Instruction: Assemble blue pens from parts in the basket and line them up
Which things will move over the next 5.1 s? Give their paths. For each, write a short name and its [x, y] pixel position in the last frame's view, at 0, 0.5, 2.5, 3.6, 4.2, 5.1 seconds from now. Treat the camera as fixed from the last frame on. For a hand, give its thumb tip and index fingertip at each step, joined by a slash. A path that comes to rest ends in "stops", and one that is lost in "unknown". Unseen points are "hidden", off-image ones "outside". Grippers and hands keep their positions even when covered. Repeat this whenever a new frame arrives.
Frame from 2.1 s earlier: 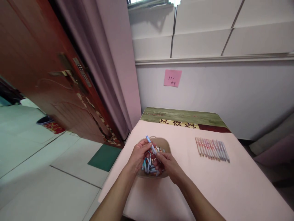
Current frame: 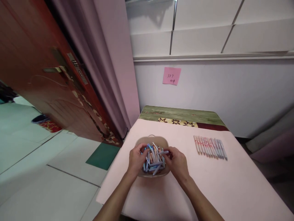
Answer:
light blue pen: hidden hidden hidden [151, 148] [162, 154] [163, 160]
left hand: [150, 149]/[150, 147] [147, 153]/[150, 150] unknown
right hand: [165, 154]/[164, 152] [161, 152]/[161, 146] [166, 153]/[164, 149] [150, 157]/[153, 159] [155, 162]/[157, 160] [163, 165]/[163, 159]

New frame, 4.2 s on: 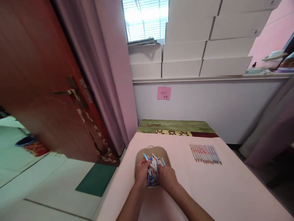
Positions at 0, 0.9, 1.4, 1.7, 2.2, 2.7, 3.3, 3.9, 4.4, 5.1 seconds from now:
peach pen with orange cap: hidden hidden hidden hidden hidden [154, 160] [154, 168] [156, 168] stops
left hand: [153, 159]/[150, 161] [156, 178]/[155, 176] [151, 177]/[150, 171] [147, 174]/[150, 169] [146, 177]/[148, 172] [158, 169]/[156, 167] [158, 170]/[157, 166] [157, 168]/[157, 165] stops
right hand: [158, 171]/[158, 169] [165, 169]/[164, 164] [167, 166]/[165, 161] [162, 165]/[161, 167] [156, 168]/[158, 167] [153, 159]/[155, 159] [160, 178]/[159, 186] [163, 179]/[163, 186] [162, 185]/[167, 183] [165, 178]/[166, 184]

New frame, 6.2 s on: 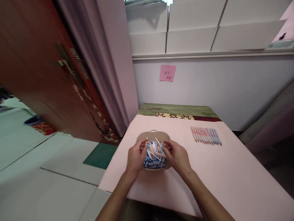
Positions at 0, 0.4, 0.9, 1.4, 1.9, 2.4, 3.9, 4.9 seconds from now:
beige basket of pen parts: [153, 151] [153, 151] [153, 151] [153, 150] [151, 143] [145, 134] [140, 133] [140, 133]
left hand: [147, 146]/[148, 141] [153, 148]/[154, 148] [147, 143]/[146, 140] [139, 155]/[139, 153] [138, 151]/[140, 147] [136, 138]/[136, 137] unknown
right hand: [164, 148]/[164, 143] [157, 151]/[154, 137] [167, 147]/[167, 139] [167, 152]/[167, 156] [168, 145]/[166, 150] [187, 149]/[184, 150] [223, 136]/[224, 137] [206, 128]/[215, 126]

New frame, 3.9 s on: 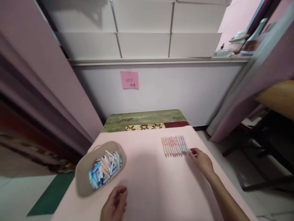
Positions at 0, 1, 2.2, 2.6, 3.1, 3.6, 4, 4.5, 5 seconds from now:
bunch of clear patterned pens: [175, 146] [173, 146] [161, 160] [147, 186] [146, 187] [148, 185] [150, 193] [150, 202] [149, 196]
right hand: [190, 152]/[192, 151] [176, 143]/[184, 138] [157, 155]/[163, 161] [150, 181]/[156, 181] [151, 191]/[153, 182] [154, 185]/[156, 184] [156, 188]/[157, 188] [154, 183]/[152, 179] outside

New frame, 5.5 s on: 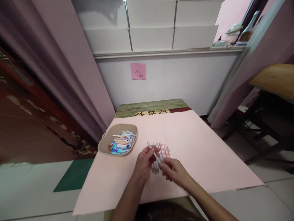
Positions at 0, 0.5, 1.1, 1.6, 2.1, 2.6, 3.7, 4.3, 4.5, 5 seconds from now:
clear pen with pale lilac barrel: [155, 154] [165, 125] [154, 126] [152, 126] [151, 127] [151, 127] [147, 126] [147, 128] [149, 127] [144, 132]
left hand: [156, 148]/[157, 147] [131, 152]/[131, 147] [153, 125]/[153, 124] [152, 125]/[153, 126] [151, 126]/[152, 126] [149, 125]/[150, 126] [147, 124]/[147, 126] [149, 126]/[147, 127] [151, 126]/[149, 127] [147, 134]/[148, 136]
right hand: [159, 164]/[162, 171] [165, 129]/[164, 133] [159, 126]/[156, 132] [156, 127]/[156, 133] [156, 127]/[157, 133] [155, 130]/[157, 131] [156, 130]/[158, 131] [161, 128]/[161, 130] [158, 129]/[158, 131] [161, 132]/[162, 134]

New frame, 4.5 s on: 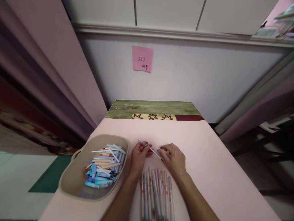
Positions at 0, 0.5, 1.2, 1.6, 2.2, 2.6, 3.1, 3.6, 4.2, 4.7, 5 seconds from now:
clear pen with pale lilac barrel: [147, 145] [139, 153] [143, 166] stops
thin white pen refill: [156, 154] [159, 153] [153, 163] [150, 164] [154, 164] stops
clear pen with whitish barrel: hidden hidden hidden hidden hidden [147, 164] [147, 159] [149, 157] [146, 156] [141, 158] [133, 156]
left hand: [150, 145]/[147, 143] [143, 157]/[143, 160] [143, 187]/[141, 193] [148, 191]/[143, 197] unknown
right hand: [159, 150]/[160, 151] [164, 155]/[165, 156] [156, 162]/[158, 162] [154, 164]/[156, 164] [157, 159]/[157, 162] [157, 164]/[153, 173] [156, 165]/[157, 167] [157, 166]/[158, 161] [160, 157]/[157, 167] [157, 164]/[157, 165] [161, 161]/[162, 159]

